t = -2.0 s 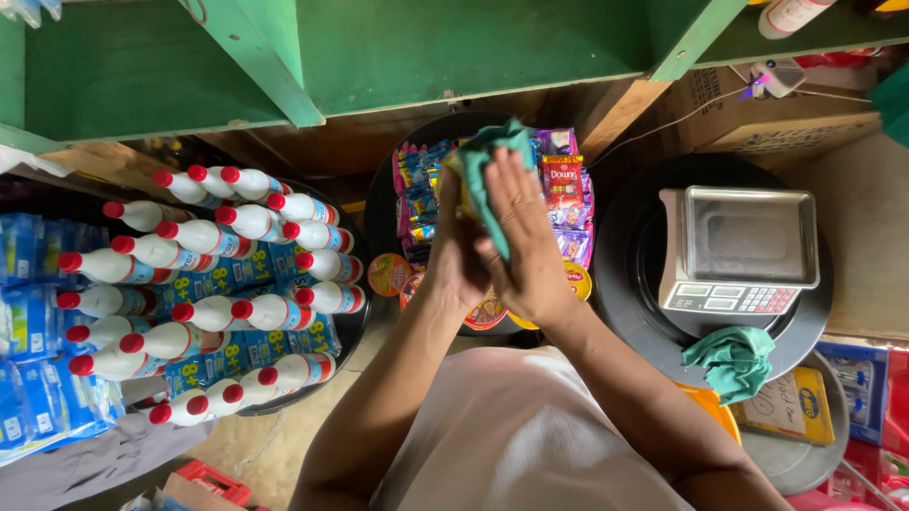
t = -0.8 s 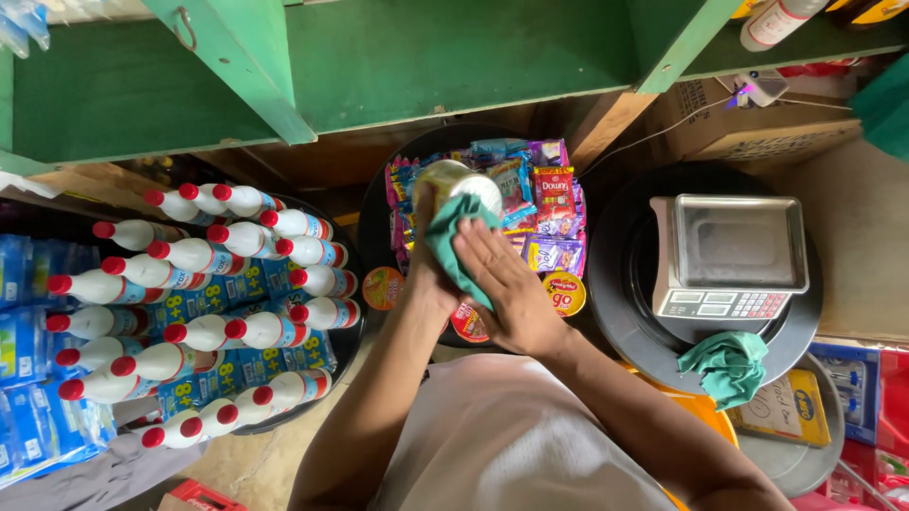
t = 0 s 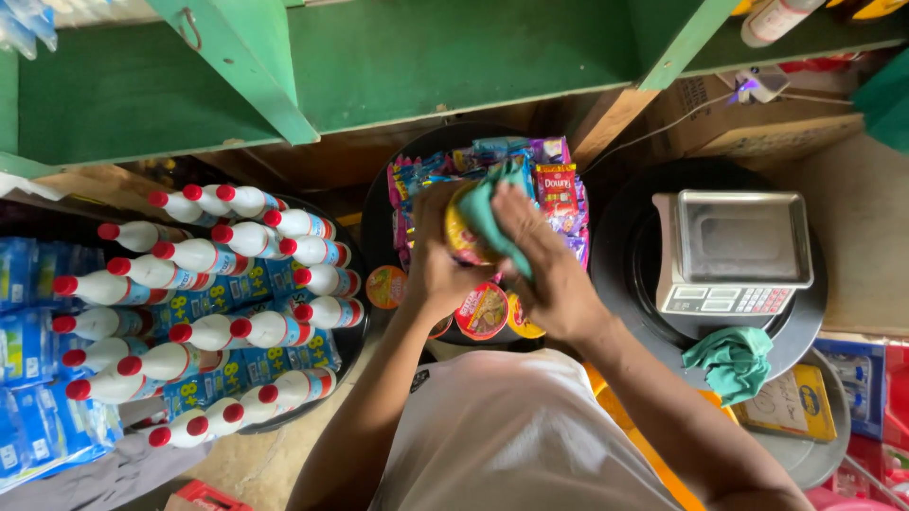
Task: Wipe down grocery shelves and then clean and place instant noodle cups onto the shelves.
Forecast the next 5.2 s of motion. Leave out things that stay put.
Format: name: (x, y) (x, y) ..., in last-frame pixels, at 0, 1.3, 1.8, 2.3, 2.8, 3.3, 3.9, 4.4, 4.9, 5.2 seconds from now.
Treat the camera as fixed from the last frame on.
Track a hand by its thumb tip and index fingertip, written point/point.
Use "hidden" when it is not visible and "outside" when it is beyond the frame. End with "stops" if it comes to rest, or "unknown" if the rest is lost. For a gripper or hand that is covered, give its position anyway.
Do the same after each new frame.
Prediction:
green cleaning cloth: (493, 213) (569, 270) (573, 241) (626, 217) (626, 171) outside outside outside (705, 196) (675, 270)
yellow-orange instant noodle cup: (472, 227) (502, 218) (520, 193) (601, 143) (561, 115) outside outside outside outside hidden
left hand: (501, 246)/(473, 187) (460, 197)/(502, 190) (500, 190)/(502, 163) (532, 154)/(539, 124) (524, 133)/(549, 71) outside outside outside outside (614, 151)/(613, 126)
right hand: (492, 271)/(492, 202) (563, 244)/(565, 240) (548, 230)/(558, 199) (642, 162)/(637, 128) (610, 145)/(617, 107) outside outside outside (722, 200)/(722, 169) (687, 274)/(680, 242)

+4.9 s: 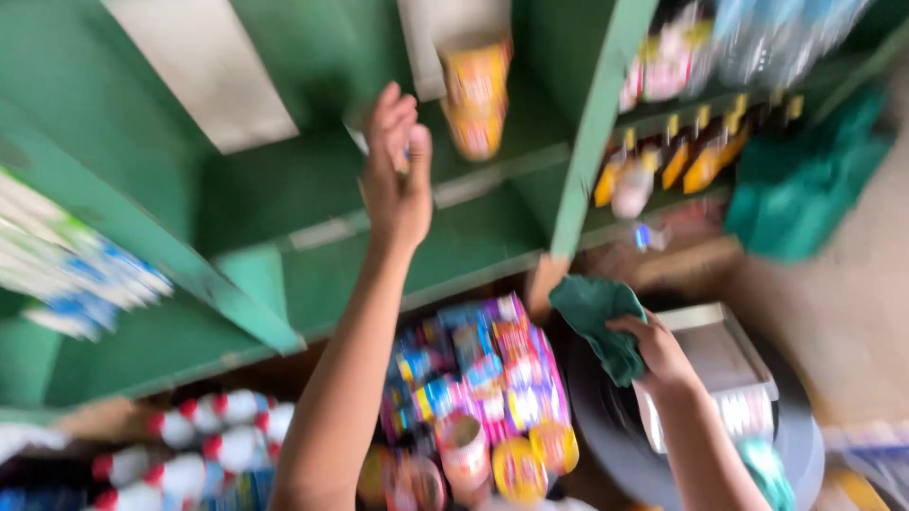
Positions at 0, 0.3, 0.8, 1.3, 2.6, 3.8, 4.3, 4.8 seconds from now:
green cleaning cloth: (602, 319) (620, 383) (632, 428) (642, 426) (475, 350) (501, 358) (485, 380) (491, 381)
yellow instant noodle cup: (554, 447) (554, 447) (583, 430) (573, 406) (466, 376) (478, 375) (450, 373) (445, 356)
left hand: (432, 135)/(392, 92) (511, 315)/(505, 297) (597, 443)/(580, 393) (589, 408)/(566, 375) (460, 364)/(458, 344) (454, 370)/(483, 354) (418, 368)/(463, 346) (410, 362)/(465, 341)
right hand: (614, 320)/(603, 296) (630, 383)/(612, 356) (647, 427)/(638, 421) (657, 429)/(647, 426) (481, 385)/(475, 336) (506, 372)/(491, 343) (490, 403)/(479, 357) (496, 408)/(484, 373)

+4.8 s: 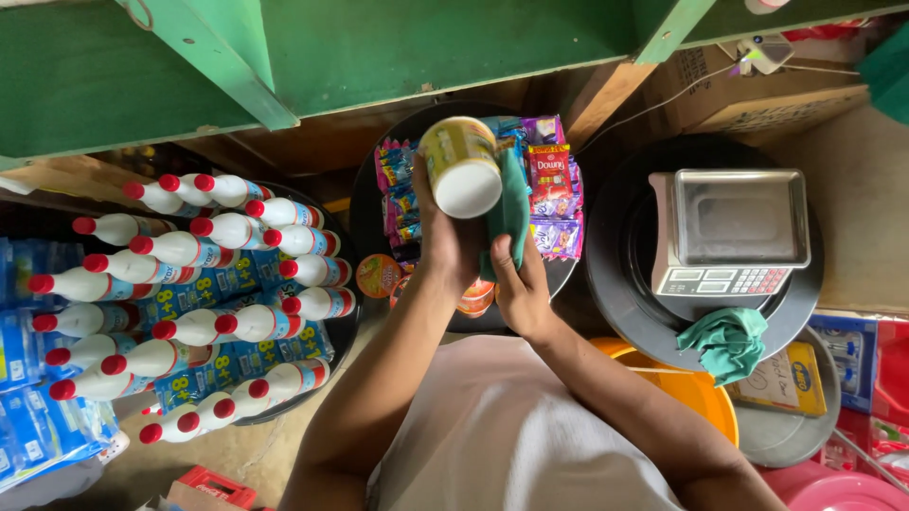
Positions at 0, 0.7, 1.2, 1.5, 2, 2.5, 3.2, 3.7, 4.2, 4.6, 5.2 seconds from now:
green cleaning cloth: (508, 210) (519, 166) (511, 163) (505, 176) (510, 212) (490, 187) (465, 224) (462, 219) (461, 226) (536, 234) (506, 219)
yellow instant noodle cup: (462, 168) (472, 150) (475, 159) (460, 152) (435, 158) (480, 216) (481, 191) (487, 191) (493, 197) (437, 183) (433, 201)
left hand: (418, 159)/(492, 154) (441, 159)/(484, 148) (451, 170)/(500, 166) (426, 165)/(465, 155) (394, 166)/(440, 148) (510, 244)/(477, 171) (486, 213)/(471, 165) (482, 217)/(471, 177) (490, 229)/(476, 184) (468, 211)/(412, 156) (426, 206)/(419, 180)
right hand: (505, 241)/(503, 199) (503, 215)/(523, 149) (505, 210)/(521, 138) (500, 239)/(507, 168) (516, 237)/(512, 200) (493, 220)/(489, 161) (474, 279)/(459, 217) (469, 276)/(453, 213) (470, 279)/(446, 219) (551, 228)/(528, 211) (525, 202)/(509, 195)

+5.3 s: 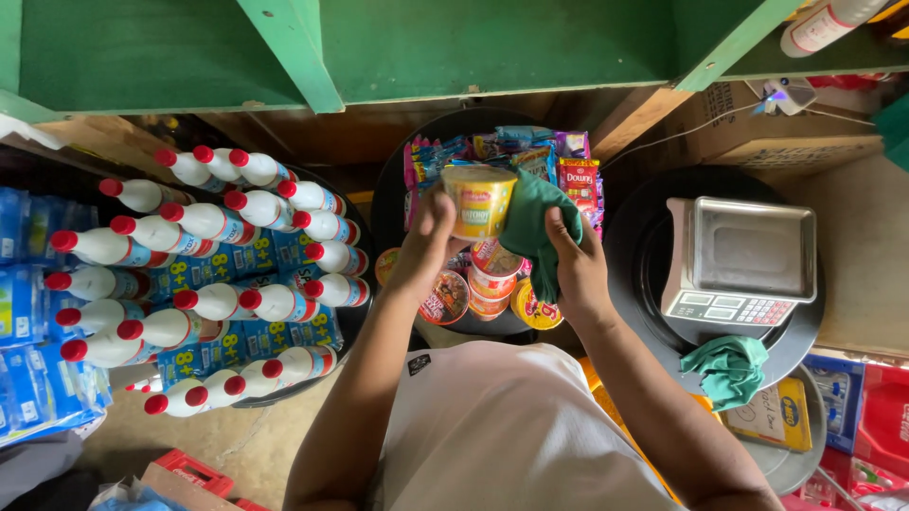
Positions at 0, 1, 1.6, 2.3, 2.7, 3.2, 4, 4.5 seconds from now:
green cleaning cloth: (537, 227) outside outside (626, 144) (659, 266) (654, 292) (596, 225) (542, 207)
yellow instant noodle cup: (477, 202) outside outside outside hidden hidden hidden hidden
yellow instant noodle cup: (537, 305) (537, 305) (537, 305) (537, 305) (557, 317) (648, 286) (555, 230) (503, 220)
left hand: (455, 203)/(451, 177) outside outside (512, 165)/(521, 129) (554, 340)/(583, 304) (643, 316)/(638, 252) (554, 233)/(527, 202) (518, 207)/(514, 200)
right hand: (556, 211)/(538, 203) outside outside (659, 145)/(647, 123) (681, 266)/(670, 255) (664, 275)/(637, 268) (591, 249)/(584, 216) (529, 241)/(541, 193)

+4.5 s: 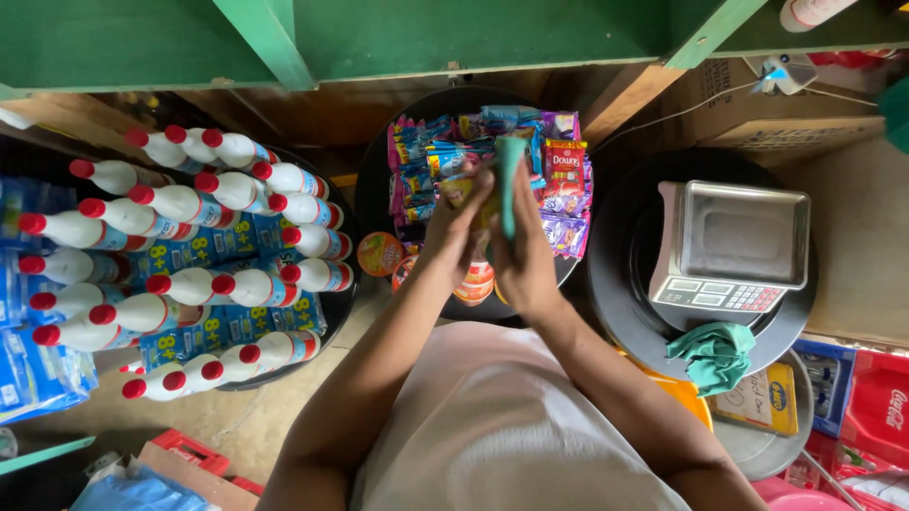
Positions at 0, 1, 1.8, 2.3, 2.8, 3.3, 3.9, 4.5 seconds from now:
green cleaning cloth: (508, 182) (483, 175) (475, 169) (476, 159) (482, 159) (526, 170) (502, 164) (470, 205)
yellow instant noodle cup: (472, 196) (448, 182) (438, 180) (444, 177) (447, 179) (470, 138) (471, 170) (459, 151)
left hand: (486, 183)/(486, 176) (409, 160)/(455, 141) (392, 151)/(428, 129) (418, 148)/(435, 130) (424, 147)/(470, 136) (414, 133)/(470, 127) (450, 176)/(488, 175) (427, 151)/(468, 147)
right hand: (496, 217)/(508, 168) (472, 216)/(492, 154) (474, 206)/(476, 175) (476, 208)/(490, 145) (484, 202)/(496, 141) (518, 194)/(514, 176) (505, 209)/(524, 136) (491, 257)/(473, 189)

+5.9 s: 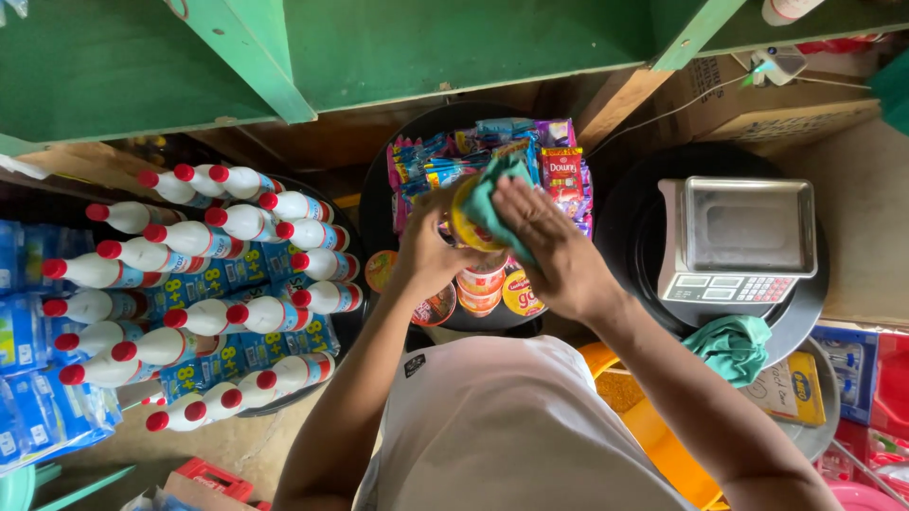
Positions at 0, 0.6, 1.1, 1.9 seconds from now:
green cleaning cloth: (500, 202) (557, 223) (538, 240) (490, 134)
yellow instant noodle cup: (476, 216) (474, 210) (475, 217) (417, 120)
left hand: (494, 247)/(469, 191) (495, 242)/(476, 187) (442, 203)/(474, 193) (440, 165)/(408, 92)
right hand: (509, 256)/(489, 199) (562, 225)/(545, 209) (559, 213)/(530, 210) (461, 150)/(459, 121)

